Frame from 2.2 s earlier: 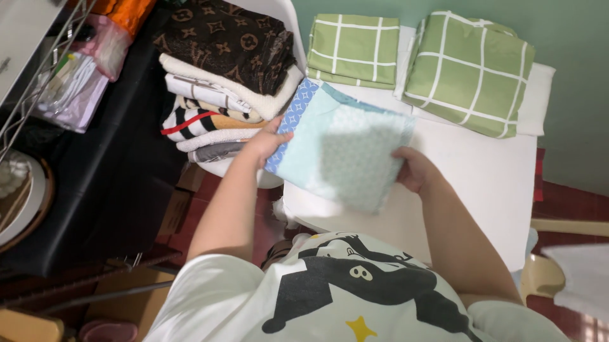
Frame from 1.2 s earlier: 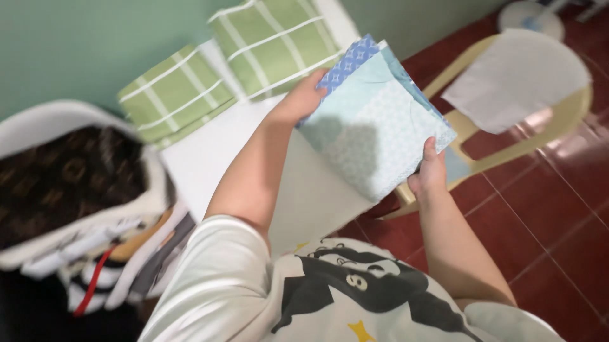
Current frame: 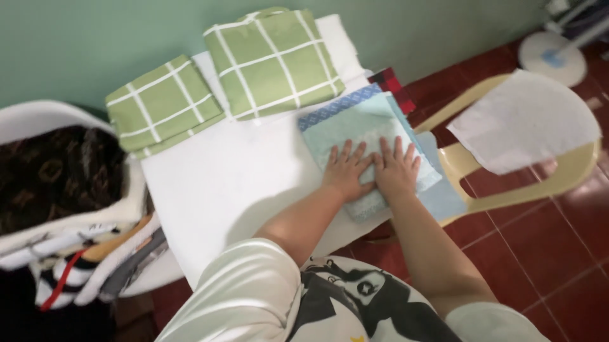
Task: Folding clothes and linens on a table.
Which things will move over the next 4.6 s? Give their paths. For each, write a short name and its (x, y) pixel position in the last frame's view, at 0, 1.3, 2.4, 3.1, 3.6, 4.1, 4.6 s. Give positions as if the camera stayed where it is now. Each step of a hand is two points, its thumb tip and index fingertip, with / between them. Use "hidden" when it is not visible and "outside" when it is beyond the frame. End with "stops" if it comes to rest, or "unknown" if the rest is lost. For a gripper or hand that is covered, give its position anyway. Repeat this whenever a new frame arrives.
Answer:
light blue patterned cloth: (369, 150) (383, 120) stops
brown monogram blanket: (55, 177) (74, 157) (263, 138) (285, 149) (276, 149) (275, 156) (304, 142)
left hand: (376, 186)/(373, 154) (53, 187)/(46, 213) (189, 164)/(186, 153) (230, 169)/(240, 167) (229, 163)/(227, 162) (233, 163)/(243, 156) (228, 164)/(233, 154)
right hand: (375, 154)/(383, 135) (97, 189)/(84, 175) (285, 125)/(288, 128) (239, 202)/(262, 168) (287, 153)/(283, 148) (269, 172)/(280, 144) (359, 123)/(344, 118)

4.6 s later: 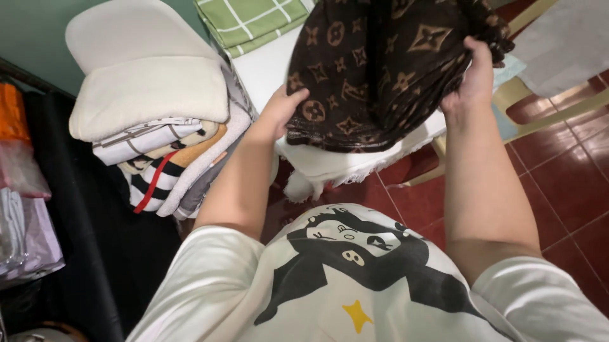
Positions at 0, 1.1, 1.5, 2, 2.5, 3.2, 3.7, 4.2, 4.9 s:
brown monogram blanket: (381, 71) (335, 91) (349, 84) (366, 85) (371, 85) (364, 89) (363, 85) (337, 86) (337, 113)
left hand: (306, 90)/(305, 83) (304, 92)/(303, 83) (243, 128)/(236, 122) (258, 103)/(261, 99) (259, 100)/(265, 95) (266, 120)/(261, 117) (267, 96)/(277, 94) (272, 102)/(272, 93) (278, 87)/(287, 96)
right hand: (469, 35)/(447, 33) (377, 68)/(384, 64) (455, 96)/(459, 94) (469, 100)/(486, 97) (497, 108)/(506, 102) (384, 127)/(387, 111) (306, 159)/(311, 106) (387, 61)/(367, 70) (368, 102)/(388, 116)

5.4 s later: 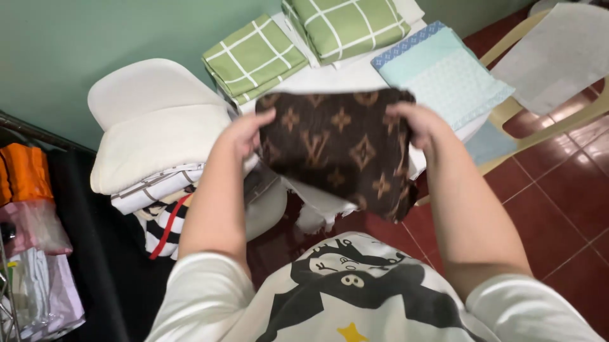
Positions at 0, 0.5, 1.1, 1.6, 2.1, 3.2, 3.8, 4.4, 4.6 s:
brown monogram blanket: (338, 147) outside (334, 133) (333, 151) (336, 153) (340, 152) (365, 154) (473, 65) (471, 56)
left hand: (274, 112)/(280, 109) outside (281, 156)/(278, 142) (275, 136)/(279, 140) (287, 134)/(272, 116) (327, 127)/(320, 102) (307, 136)/(315, 144) (403, 29)/(397, 36) (407, 42)/(399, 55)
right hand: (390, 108)/(386, 116) outside (391, 160)/(390, 149) (383, 139)/(404, 129) (393, 136)/(403, 145) (369, 132)/(394, 114) (425, 161)/(413, 161) (508, 99)/(496, 100) (502, 86)/(489, 88)

